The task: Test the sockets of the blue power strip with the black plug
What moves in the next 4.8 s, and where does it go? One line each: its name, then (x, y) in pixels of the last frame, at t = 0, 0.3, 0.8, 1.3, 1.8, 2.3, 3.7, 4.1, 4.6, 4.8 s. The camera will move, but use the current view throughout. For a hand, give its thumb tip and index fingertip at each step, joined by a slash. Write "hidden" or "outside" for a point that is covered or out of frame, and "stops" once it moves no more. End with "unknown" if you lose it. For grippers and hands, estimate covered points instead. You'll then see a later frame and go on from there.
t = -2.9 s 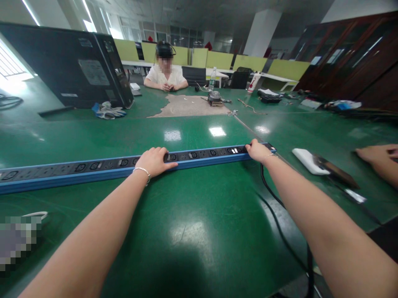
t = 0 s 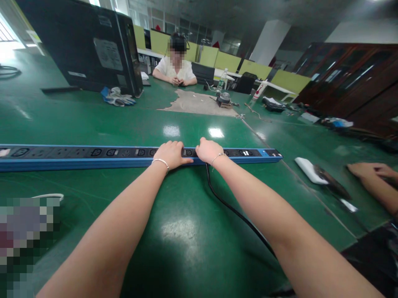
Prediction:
black plug with cable: (200, 150) (199, 151) (207, 150) (192, 121) (164, 147) (168, 151) (139, 132) (121, 148) stops
left hand: (194, 161)/(182, 150) (191, 159)/(183, 148) (210, 151)/(201, 150) (195, 125)/(190, 120) (165, 146)/(162, 145) (170, 148)/(165, 146) (144, 133)/(137, 132) (126, 147)/(119, 146) (129, 150)/(123, 148) (126, 145)/(120, 144)
right hand: (198, 146)/(201, 146) (196, 146)/(199, 147) (212, 151)/(209, 149) stops

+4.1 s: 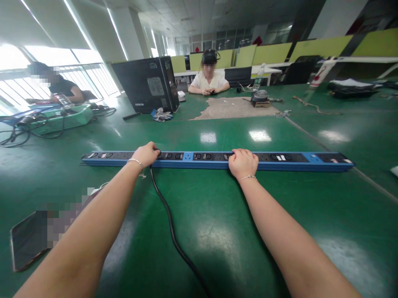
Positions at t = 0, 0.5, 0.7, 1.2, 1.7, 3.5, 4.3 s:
black plug with cable: (157, 152) (158, 154) (157, 152) (186, 153) (187, 155) (219, 153) (221, 156)
left hand: (159, 152)/(156, 151) (161, 154)/(158, 152) (159, 150)/(156, 149) (188, 151)/(185, 151) (189, 153)/(187, 152) (221, 152)/(217, 150) (212, 148)/(209, 147)
right hand: (235, 155)/(232, 152) (235, 155)/(232, 152) (235, 155)/(232, 152) (234, 155)/(232, 153) (235, 155)/(232, 151) (247, 159)/(246, 151) (220, 154)/(219, 152)

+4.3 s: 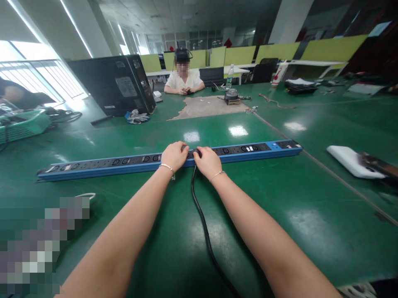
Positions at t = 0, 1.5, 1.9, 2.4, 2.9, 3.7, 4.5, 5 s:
black plug with cable: (197, 153) (202, 115) (238, 146) (236, 150) (240, 137) (267, 143) (276, 131) (278, 141)
left hand: (187, 147)/(186, 146) (193, 162)/(186, 151) stops
right hand: (196, 152)/(196, 150) (204, 114)/(207, 115) (236, 143)/(242, 145) (235, 147)/(241, 147) (240, 134)/(246, 134) (265, 141)/(271, 142) (276, 130)/(279, 134) (277, 140)/(282, 142)

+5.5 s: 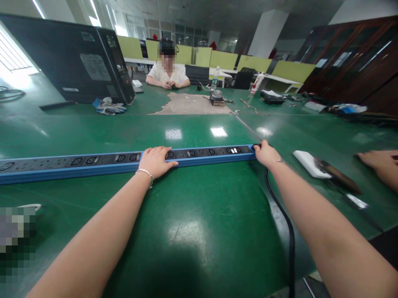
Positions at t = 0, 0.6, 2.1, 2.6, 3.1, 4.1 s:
black plug with cable: (257, 147) hidden (249, 147) (229, 142) (223, 149) (187, 148)
left hand: (177, 163)/(170, 150) (177, 163)/(171, 150) (177, 163)/(171, 149) (177, 163)/(171, 150) (178, 162)/(171, 150) (165, 164)/(159, 150)

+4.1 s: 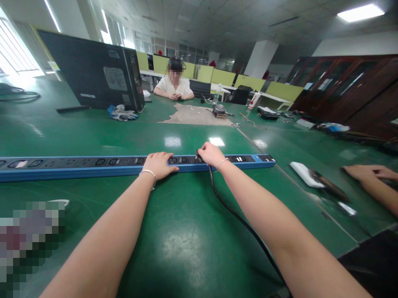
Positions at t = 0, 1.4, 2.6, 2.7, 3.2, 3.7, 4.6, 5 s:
black plug with cable: (200, 154) (196, 156) (196, 131) (180, 147) (164, 155) (166, 156) (166, 162) (165, 160)
left hand: (179, 168)/(173, 154) (179, 168)/(174, 155) (153, 166)/(146, 155) (153, 166)/(146, 154) (154, 166)/(147, 155) (154, 167)/(147, 155) (167, 156)/(164, 156) (166, 157)/(165, 154)
right hand: (200, 151)/(201, 152) (196, 154)/(197, 154) (192, 133)/(195, 135) (179, 141)/(182, 143) (162, 153)/(164, 151) (165, 155)/(167, 154) (182, 158)/(181, 156) (181, 167)/(180, 158)

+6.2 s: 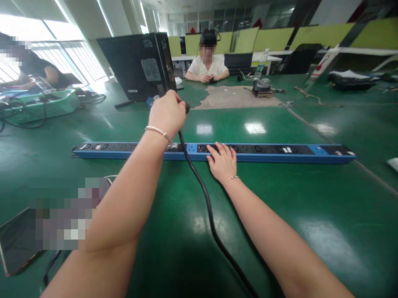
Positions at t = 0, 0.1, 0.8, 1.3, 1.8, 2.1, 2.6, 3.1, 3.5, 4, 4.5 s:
black plug with cable: (185, 108) (166, 112) (158, 144) (159, 145) (163, 126) (191, 145) (191, 147) (191, 148) (188, 147) (230, 144) (224, 147)
left hand: (180, 107)/(176, 107) (165, 108)/(162, 110) (158, 142)/(155, 142) (161, 145)/(159, 143) (165, 128)/(162, 128) (190, 142)/(188, 142) (193, 144)/(191, 143) (187, 140)/(186, 145) (186, 151)/(186, 143) (193, 153)/(186, 142) (193, 153)/(185, 142)

